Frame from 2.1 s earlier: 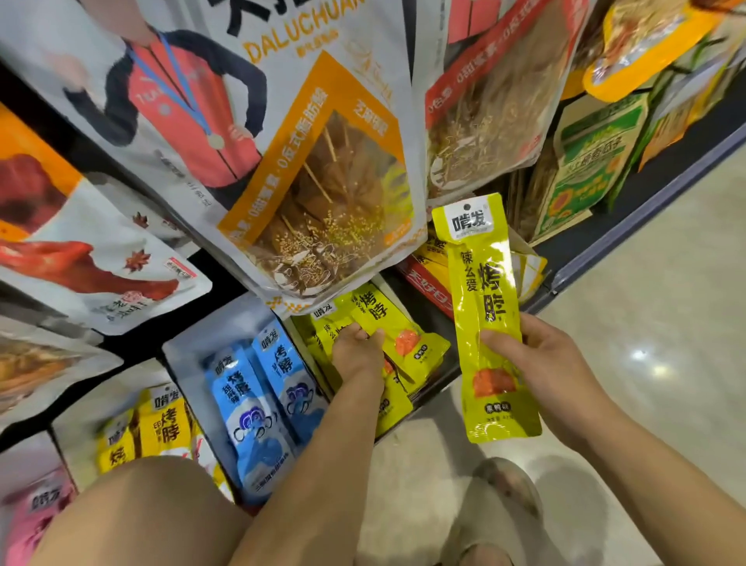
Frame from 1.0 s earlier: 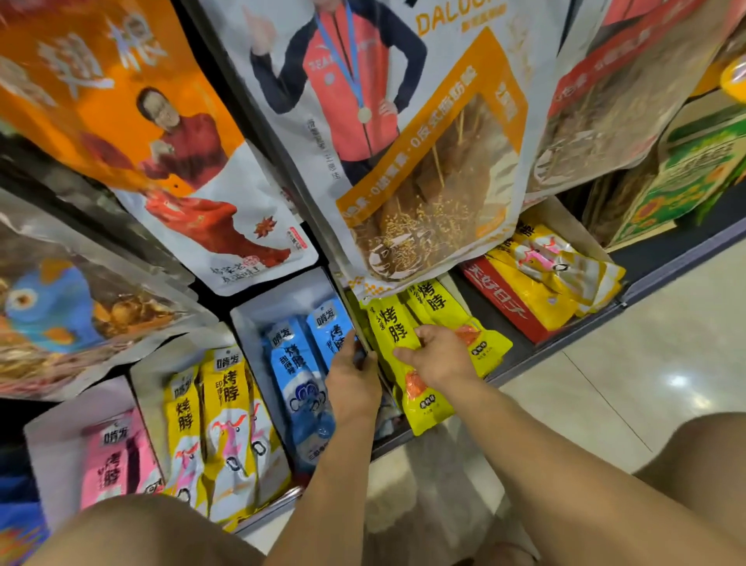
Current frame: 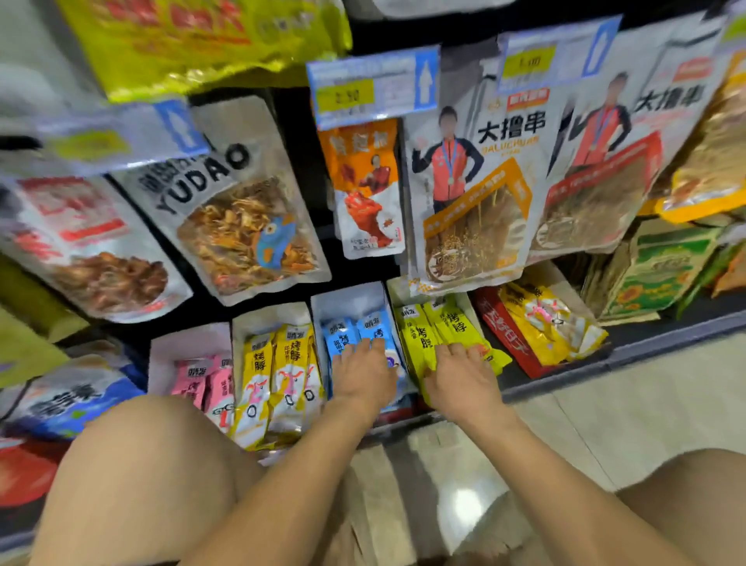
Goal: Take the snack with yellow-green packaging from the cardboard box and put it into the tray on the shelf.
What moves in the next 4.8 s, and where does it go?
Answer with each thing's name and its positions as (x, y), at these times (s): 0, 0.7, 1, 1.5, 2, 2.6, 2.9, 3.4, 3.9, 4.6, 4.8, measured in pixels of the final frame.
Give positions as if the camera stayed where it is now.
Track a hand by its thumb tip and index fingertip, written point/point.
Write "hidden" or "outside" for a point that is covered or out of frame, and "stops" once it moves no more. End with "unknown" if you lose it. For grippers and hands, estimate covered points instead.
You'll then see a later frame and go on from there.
left hand: (391, 366)/(378, 341) (73, 423)/(38, 364) outside outside outside outside outside outside outside outside outside
right hand: (429, 373)/(442, 352) (163, 408)/(186, 325) outside outside outside outside outside outside outside outside outside

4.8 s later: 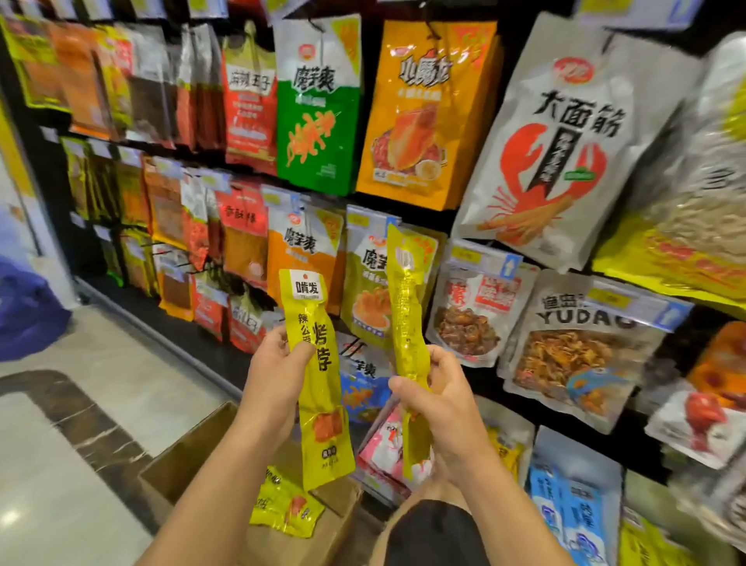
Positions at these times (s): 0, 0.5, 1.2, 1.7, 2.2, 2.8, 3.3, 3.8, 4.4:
yellow-green snack packet: (317, 376) (503, 392) outside outside outside outside outside stops
yellow-green snack packet: (409, 348) (668, 431) outside outside outside outside outside outside outside
left hand: (310, 349)/(317, 335) (503, 338)/(507, 334) (728, 521)/(735, 521) outside outside outside/(663, 537) outside/(641, 558) outside outside/(619, 557)
right hand: (390, 383)/(405, 358) (661, 432)/(618, 419) outside outside outside outside outside outside outside

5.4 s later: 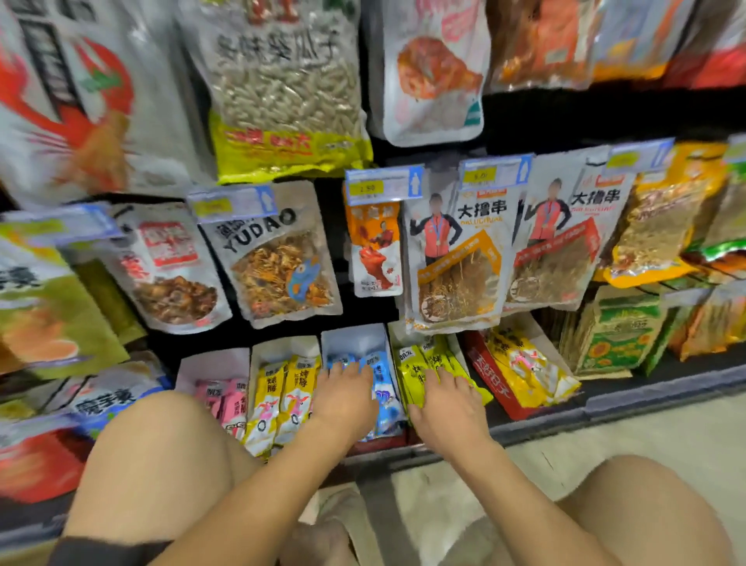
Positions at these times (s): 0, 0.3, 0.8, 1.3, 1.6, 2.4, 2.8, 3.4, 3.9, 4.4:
left hand: (373, 396)/(364, 362) (284, 383)/(272, 347) outside outside outside outside outside outside outside outside
right hand: (410, 402)/(429, 369) (339, 384)/(360, 345) (76, 368)/(103, 305) outside outside/(25, 553) outside outside outside outside outside

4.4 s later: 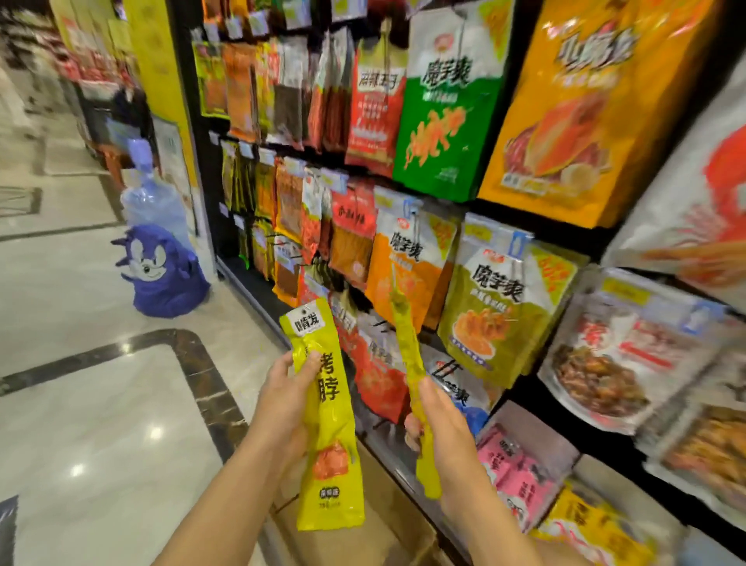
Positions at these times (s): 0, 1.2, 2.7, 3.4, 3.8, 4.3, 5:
yellow-green snack packet: (325, 414) outside outside outside outside stops
yellow-green snack packet: (415, 385) outside outside outside outside outside outside
left hand: (320, 354)/(319, 355) outside outside outside outside outside outside
right hand: (415, 379)/(400, 387) outside outside outside outside outside outside

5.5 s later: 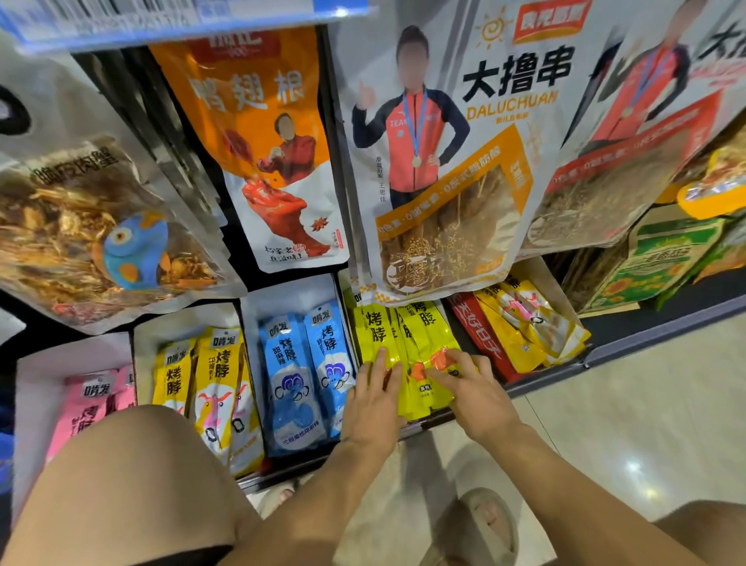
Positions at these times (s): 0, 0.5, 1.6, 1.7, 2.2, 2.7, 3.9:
left hand: (403, 414)/(397, 355) (366, 425)/(345, 365) (278, 448)/(261, 398) (241, 451)/(226, 406) (169, 505)/(154, 450) (159, 491)/(151, 446) (45, 536)/(51, 487)
right hand: (460, 401)/(426, 364) (396, 418)/(383, 355) (311, 437)/(301, 387) (285, 441)/(277, 393) (187, 495)/(180, 425) (209, 479)/(185, 425) (109, 509)/(87, 470)

